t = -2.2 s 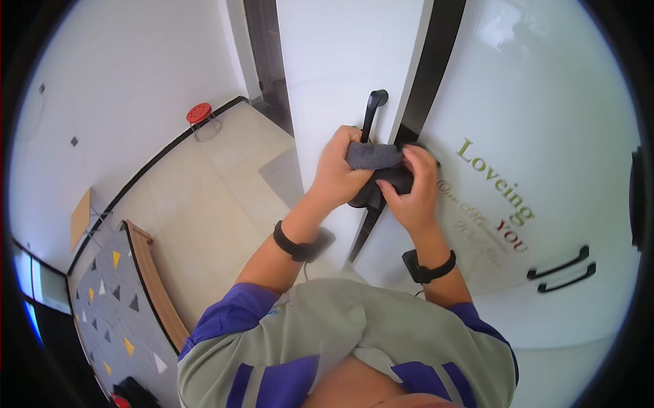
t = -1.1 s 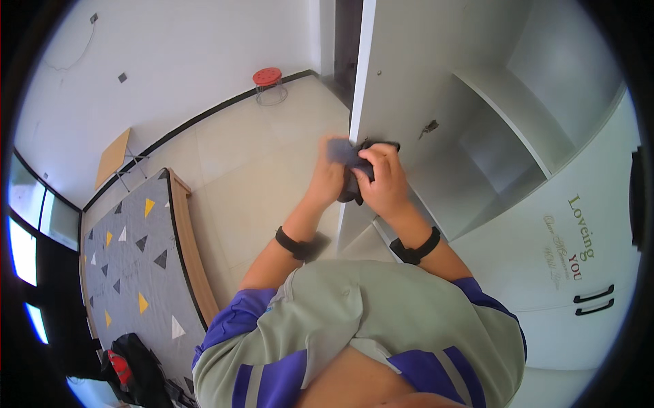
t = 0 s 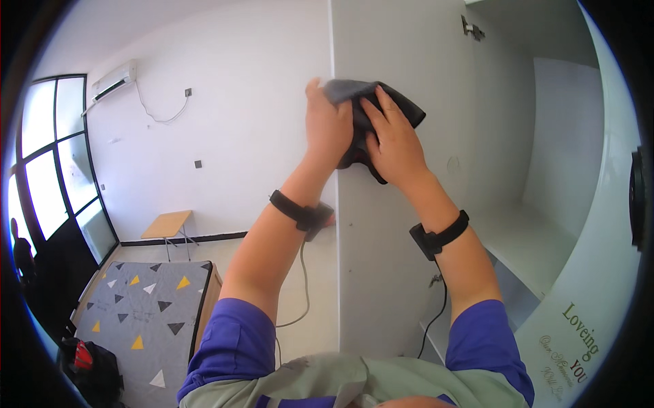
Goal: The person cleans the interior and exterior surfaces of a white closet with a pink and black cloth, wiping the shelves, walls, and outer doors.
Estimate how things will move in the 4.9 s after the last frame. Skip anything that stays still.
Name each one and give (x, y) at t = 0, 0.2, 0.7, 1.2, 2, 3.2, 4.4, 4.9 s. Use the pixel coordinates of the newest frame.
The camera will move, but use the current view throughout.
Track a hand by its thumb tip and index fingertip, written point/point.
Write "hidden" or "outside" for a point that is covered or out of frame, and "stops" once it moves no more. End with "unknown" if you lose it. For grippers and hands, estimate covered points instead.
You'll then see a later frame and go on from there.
pink and dark gray cleaning cloth: (363, 112) (360, 158) (341, 279) (343, 285) (382, 263) (431, 237) (495, 252) (512, 265)
white closet door: (404, 184) (398, 202) (388, 241) (384, 241) (372, 215) (375, 193) (388, 204) (388, 204)
left hand: (342, 95)/(317, 77) (338, 143)/(324, 130) (324, 272)/(331, 265) (329, 280)/(323, 268) (370, 275)/(379, 259) (421, 257)/(429, 236) (492, 238)/(485, 234) (510, 256)/(506, 241)
right hand: (375, 129)/(366, 98) (368, 176)/(362, 150) (344, 285)/(341, 277) (351, 291)/(347, 285) (380, 274)/(385, 256) (437, 242)/(442, 234) (503, 243)/(512, 241) (510, 274)/(529, 269)

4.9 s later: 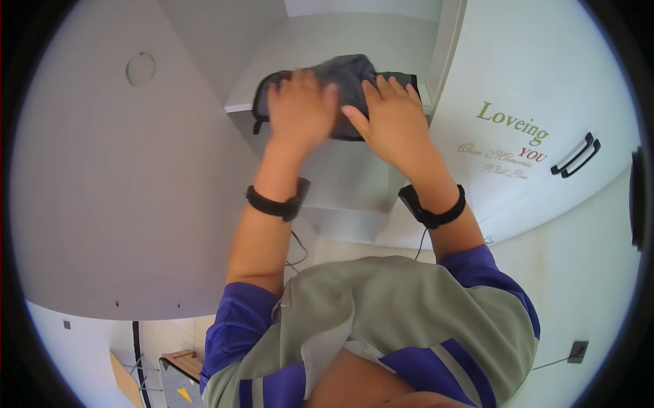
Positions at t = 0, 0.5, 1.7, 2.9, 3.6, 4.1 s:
pink and dark gray cleaning cloth: (342, 92) (343, 83) (305, 80) (307, 70) (308, 76) (310, 96)
left hand: (329, 84)/(308, 71) (338, 72)/(327, 59) (296, 65)/(279, 56) (294, 67)/(282, 58) (304, 71)/(305, 61) (295, 101)/(296, 82)
right hand: (350, 106)/(371, 81) (339, 94)/(365, 77) (295, 81)/(307, 63) (316, 89)/(330, 66) (307, 92)/(333, 75) (311, 115)/(336, 87)

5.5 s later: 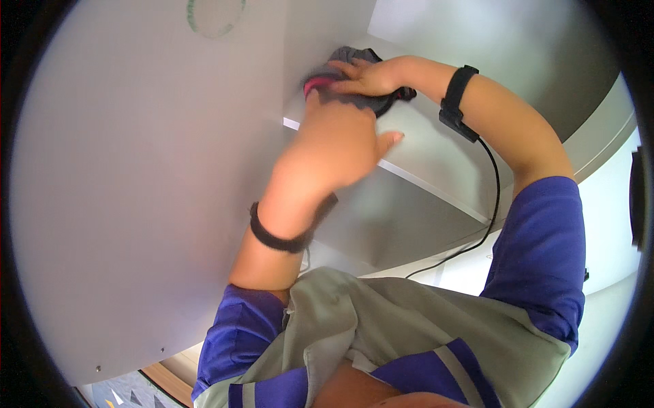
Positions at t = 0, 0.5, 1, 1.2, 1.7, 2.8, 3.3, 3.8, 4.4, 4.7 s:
pink and dark gray cleaning cloth: (353, 87) (362, 63) (356, 114) (342, 114) (339, 69) (358, 104) (347, 101) (348, 71) (330, 66) (300, 81)
left hand: (393, 137)/(357, 120) (387, 100)/(362, 90) (305, 115)/(314, 105) (296, 74)/(301, 66) (369, 114)/(357, 96) (342, 115)/(319, 90) (340, 116)/(316, 100) (381, 111)/(360, 95) (307, 79)/(283, 100) (247, 58)/(230, 84)
right hand: (330, 83)/(332, 58) (344, 61)/(355, 41) (313, 99)/(337, 74) (315, 95)/(339, 83) (357, 8)/(370, 11) (397, 65)/(403, 70) (322, 68)/(321, 57) (334, 44)/(334, 34) (347, 41)/(363, 40) (302, 55)/(327, 59)

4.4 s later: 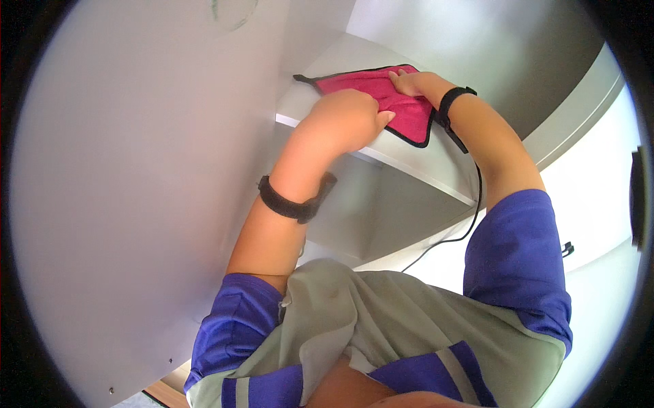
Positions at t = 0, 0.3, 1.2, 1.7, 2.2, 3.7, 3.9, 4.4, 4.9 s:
pink and dark gray cleaning cloth: (381, 95) (371, 109) (334, 72) (357, 88) (375, 106) (387, 130) (408, 148) (422, 164) (439, 197)
left hand: (389, 112)/(361, 124) (358, 91)/(329, 106) (351, 103)/(330, 78) (361, 106)/(347, 83) (370, 118)/(352, 109) (381, 120)/(389, 107) (400, 142)/(401, 121) (407, 165)/(417, 145) (449, 216)/(456, 194)
right hand: (386, 71)/(394, 69) (362, 84)/(376, 88) (329, 56)/(341, 44) (369, 70)/(382, 65) (386, 118)/(390, 108) (405, 173)/(424, 157) (426, 178)/(433, 168) (427, 220)/(430, 211) (444, 246)/(454, 241)

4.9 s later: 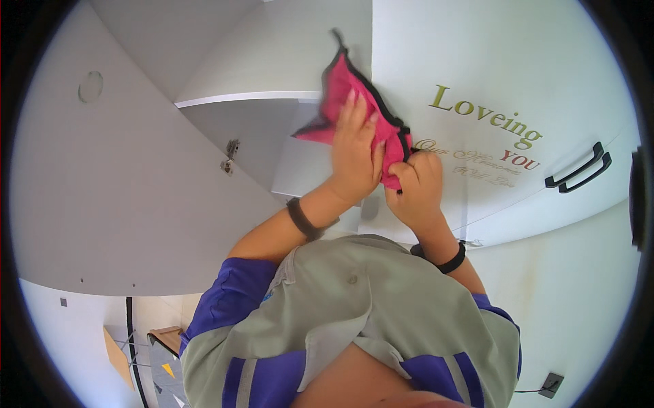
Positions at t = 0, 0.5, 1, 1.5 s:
pink and dark gray cleaning cloth: (356, 117) (379, 162) (398, 157) (399, 160)
left hand: (377, 135)/(372, 108) (372, 169)/(376, 154) (393, 163)/(391, 134) (397, 160)/(401, 132)
right hand: (392, 173)/(392, 164) (380, 191)/(381, 184) (406, 194)/(401, 183) (394, 191)/(408, 162)

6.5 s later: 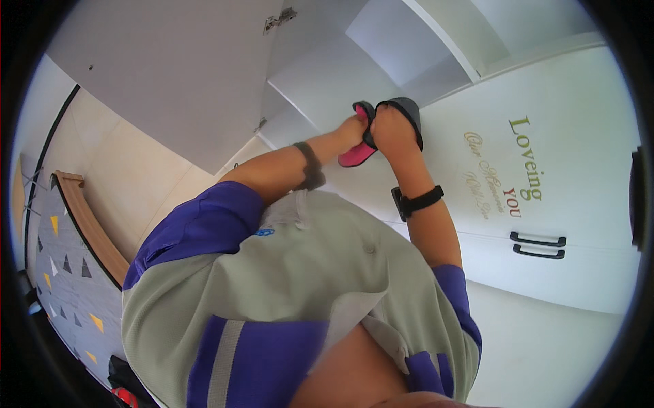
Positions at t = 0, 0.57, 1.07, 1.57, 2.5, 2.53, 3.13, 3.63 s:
pink and dark gray cleaning cloth: (373, 131) (325, 124) (323, 111) (309, 108) (316, 91) (311, 89) (345, 95) (349, 93)
right hand: (375, 118)/(384, 114) (341, 123)/(358, 111) (326, 138)/(343, 128) (318, 121)/(337, 114) (326, 86)/(347, 87) (319, 78)/(338, 76) (361, 87)/(383, 94) (371, 89)/(389, 94)

